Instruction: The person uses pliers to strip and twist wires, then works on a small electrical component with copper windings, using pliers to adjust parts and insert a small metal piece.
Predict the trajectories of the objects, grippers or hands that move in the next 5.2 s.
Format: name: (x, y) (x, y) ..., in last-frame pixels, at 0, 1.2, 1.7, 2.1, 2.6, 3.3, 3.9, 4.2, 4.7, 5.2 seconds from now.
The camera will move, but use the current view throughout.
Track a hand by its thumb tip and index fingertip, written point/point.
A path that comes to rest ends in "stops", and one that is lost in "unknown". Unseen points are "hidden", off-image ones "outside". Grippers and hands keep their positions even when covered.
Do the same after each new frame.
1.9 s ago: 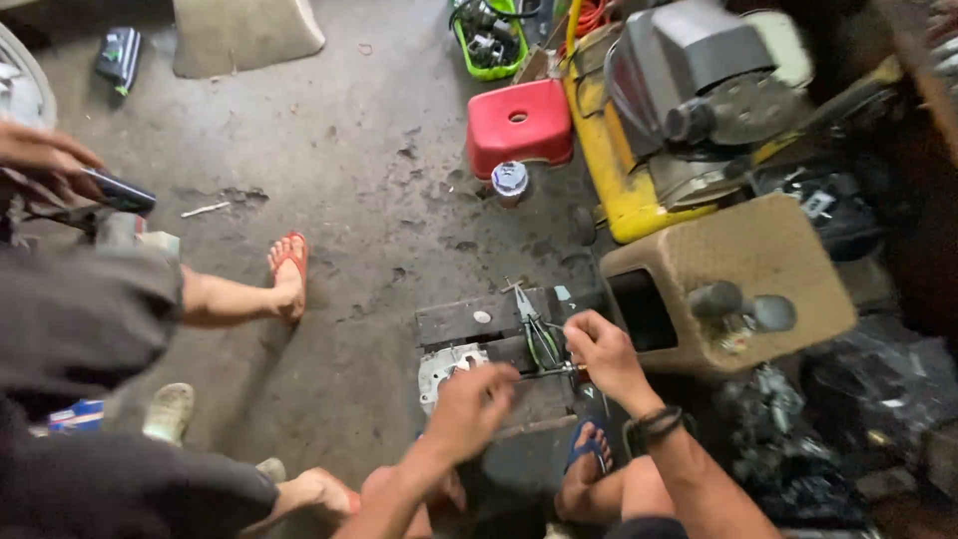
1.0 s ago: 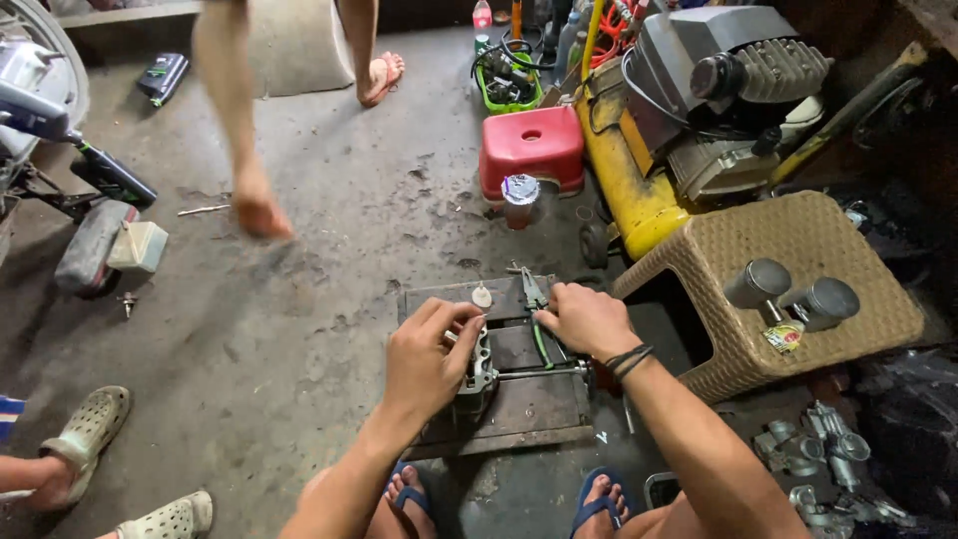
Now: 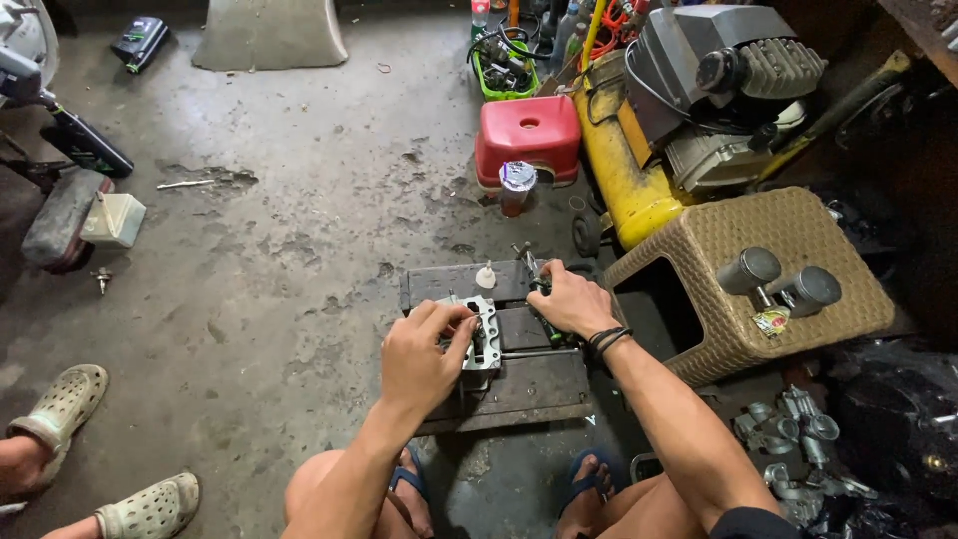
green and black pliers: (542, 292) (594, 252) (627, 251) (553, 319) (547, 322) (606, 305) (557, 352) (562, 366) stops
short thin wire piece: hidden hidden hidden hidden (493, 320) hidden hidden (508, 358) stops
left hand: (472, 320)/(469, 319) (476, 322)/(475, 321) (471, 321)/(473, 316) (475, 320)/(479, 316) (484, 323)/(488, 321) (480, 320)/(486, 311) (498, 338)/(506, 332) (507, 351)/(512, 350) (508, 350)/(518, 345) (510, 352)/(511, 350)
right hand: (534, 294)/(547, 278) (586, 268)/(600, 238) (608, 255)/(609, 245) (570, 332)/(555, 297) (565, 335)/(548, 304) (580, 314)/(593, 337) (546, 364)/(557, 357) (553, 380)/(562, 371) (550, 377)/(563, 382) (549, 380)/(564, 384)

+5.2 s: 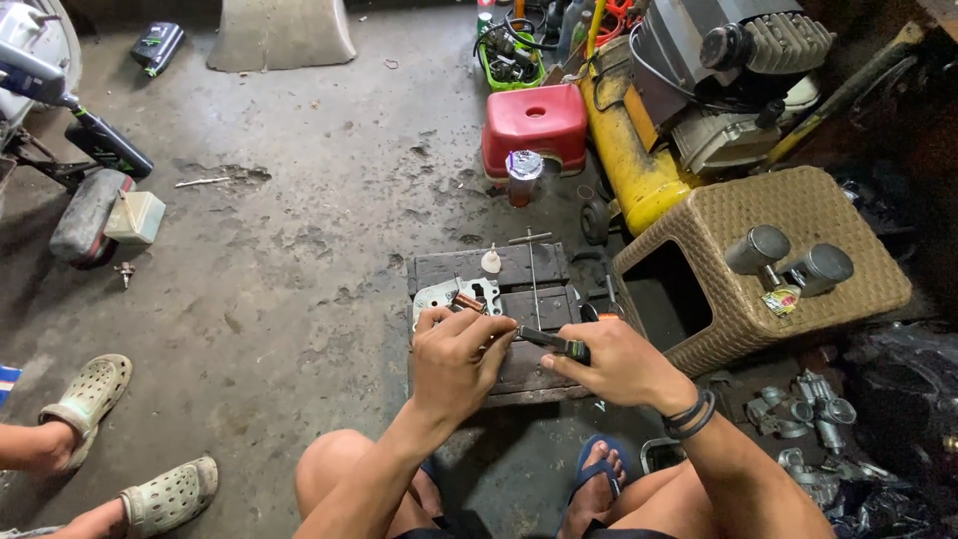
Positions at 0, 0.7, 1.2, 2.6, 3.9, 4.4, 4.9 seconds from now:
green and black pliers: (566, 347) (574, 329) (587, 370) (596, 368) (611, 450) (596, 453) (612, 435)
short thin wire piece: (515, 334) (518, 346) hidden (518, 379) hidden hidden hidden
left hand: (510, 328)/(511, 326) (509, 358)/(513, 354) (516, 370)/(519, 362) (506, 383)/(511, 389) (536, 447)/(530, 441) (512, 443)/(518, 440) (502, 403)/(507, 393)
right hand: (551, 359)/(566, 363) (604, 315)/(588, 300) (577, 396)/(611, 386) (637, 367)/(616, 343) (612, 493)/(624, 497) (596, 495)/(618, 502) (605, 476)/(631, 482)

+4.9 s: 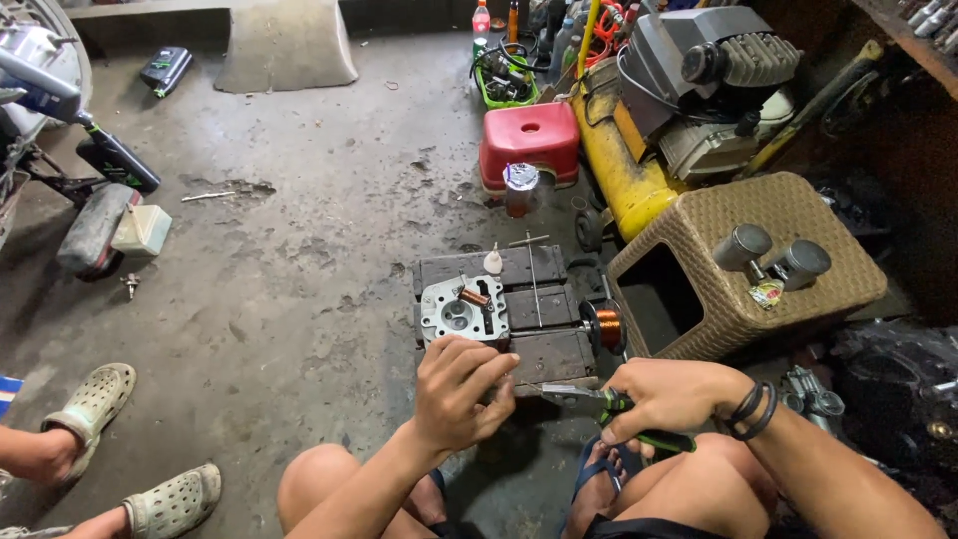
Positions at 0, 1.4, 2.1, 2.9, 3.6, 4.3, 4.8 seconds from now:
green and black pliers: (611, 404) (595, 415) (582, 386) (578, 346) (555, 304) (499, 305) (477, 328)
short thin wire piece: hidden hidden hidden (514, 338) (513, 337) (533, 325) (551, 315)
left hand: (509, 372)/(514, 363) (520, 400)/(525, 399) (511, 377)/(517, 376) (502, 345)/(506, 342) (525, 340)/(512, 314) (474, 323)/(475, 292) (428, 339)/(435, 303)
right hand: (606, 442)/(630, 447) (594, 453)/(619, 456) (583, 411)/(612, 399) (610, 335)/(611, 330) (519, 315)/(540, 341) (468, 307)/(456, 300) (559, 322)/(546, 310)

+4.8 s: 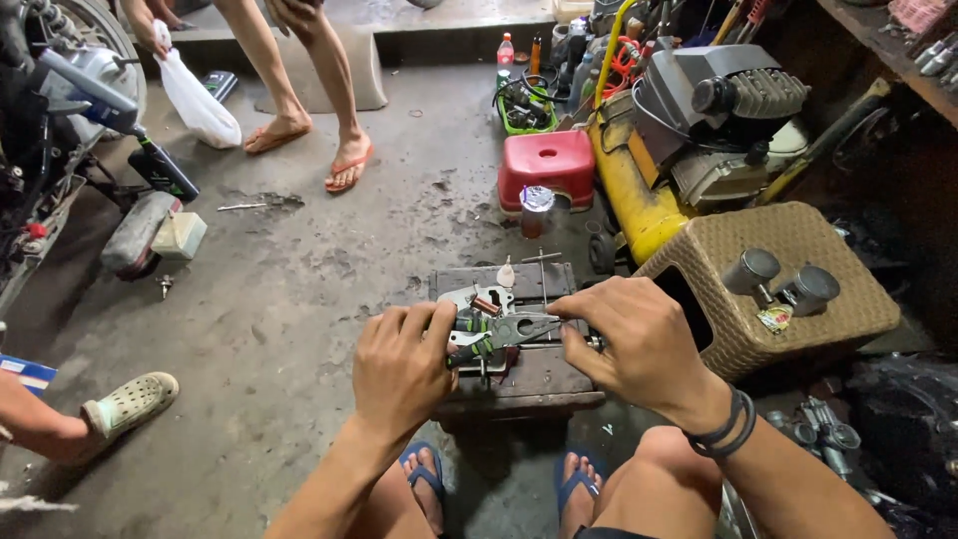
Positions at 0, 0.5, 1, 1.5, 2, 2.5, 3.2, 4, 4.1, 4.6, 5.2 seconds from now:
green and black pliers: (488, 331) (473, 342) (463, 357) (456, 358) (455, 361) (455, 353) (460, 356) (468, 354) (467, 354) (469, 355) (478, 351)
short thin wire piece: (557, 317) (549, 324) (535, 341) (528, 344) (525, 346) (526, 335) (520, 338) (526, 338) (525, 338) (528, 337) hidden
left hand: (441, 339)/(450, 306) (430, 346)/(438, 317) (426, 363)/(428, 338) (420, 362)/(424, 340) (421, 360)/(421, 346) (422, 358)/(423, 339) (424, 361)/(427, 341) (433, 359)/(434, 345) (432, 361)/(433, 343) (436, 367)/(438, 349) (441, 369)/(445, 347)
right hand: (564, 325)/(552, 312) (563, 324)/(553, 321) (548, 334)/(545, 333) (535, 343)/(541, 343) (535, 344)/(540, 346) (538, 335)/(536, 333) (523, 337)/(525, 335) (533, 338)/(532, 337) (534, 336)/(532, 337) (536, 336)/(532, 337) (545, 329)/(540, 328)

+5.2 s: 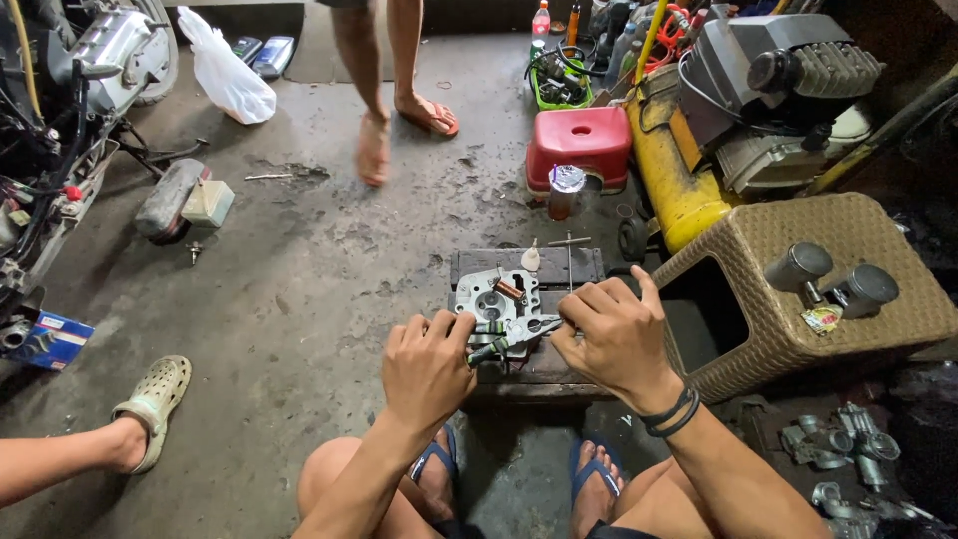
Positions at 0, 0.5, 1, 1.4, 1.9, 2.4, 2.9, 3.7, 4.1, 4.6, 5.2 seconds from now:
green and black pliers: (498, 337) (452, 318) (462, 323) (462, 325) (455, 330) (494, 366) (533, 391) (576, 394) (574, 374) (558, 378) (558, 378)
short thin wire piece: hidden hidden (548, 289) (534, 297) (547, 292) hidden hidden (637, 270) (602, 277) (544, 289) hidden
left hand: (460, 353)/(465, 331) (417, 336)/(420, 315) (431, 346)/(433, 322) (437, 348)/(433, 324) (432, 357)/(438, 301) (479, 402)/(485, 390) (526, 411)/(509, 387) (573, 417)/(556, 382) (571, 407)/(555, 368) (476, 326)/(474, 311) (486, 299)/(492, 272)
right hand: (571, 320)/(566, 318) (621, 299)/(617, 299) (561, 303)/(557, 288) (540, 302)/(539, 298) (559, 291)/(562, 293) (568, 291)/(571, 296) (579, 278)/(577, 273) (652, 272)/(647, 271) (638, 282)/(632, 273) (564, 287)/(552, 282) (533, 306)/(532, 290)

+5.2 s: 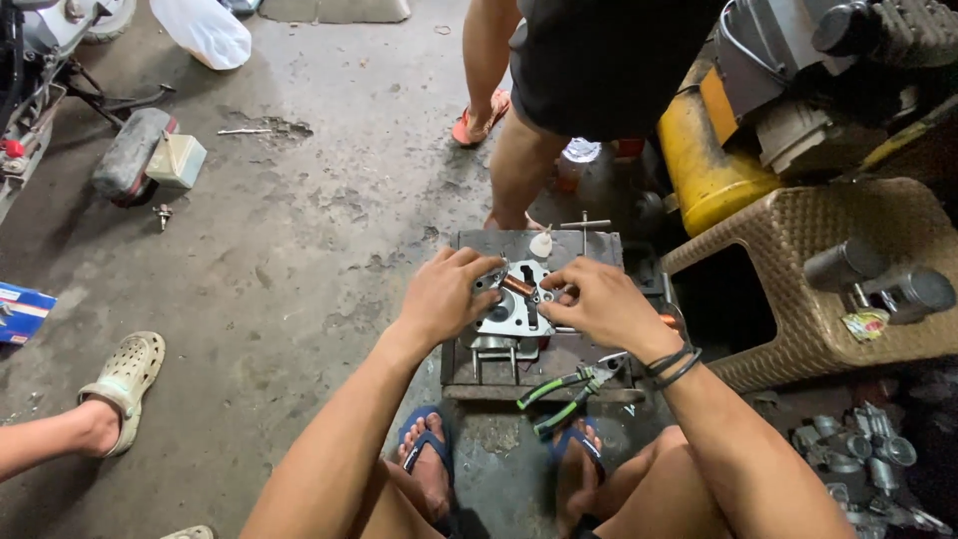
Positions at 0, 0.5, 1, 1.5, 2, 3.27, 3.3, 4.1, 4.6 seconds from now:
small copper-wound coil: (518, 284) (516, 284) (510, 303) (534, 325) (540, 327) (540, 340) (541, 340) (517, 361) (512, 361)
short thin wire piece: hidden hidden hidden (577, 304) hidden (573, 314) (574, 314) (563, 336) (572, 346)
left hand: (495, 296)/(503, 264) (499, 292)/(501, 271) (497, 321)/(484, 288) (522, 345)/(505, 320) (524, 338)/(513, 306) (515, 343)/(528, 299) (509, 341)/(528, 298) (509, 345)/(517, 317) (515, 364)/(515, 334)
right hand: (550, 308)/(548, 288) (542, 299)/(541, 289) (548, 312)/(545, 291) (582, 309)/(586, 287) (553, 351)/(565, 316) (554, 374)/(575, 339) (555, 373)/(575, 339) (590, 342)/(589, 338) (586, 349)/(595, 345)

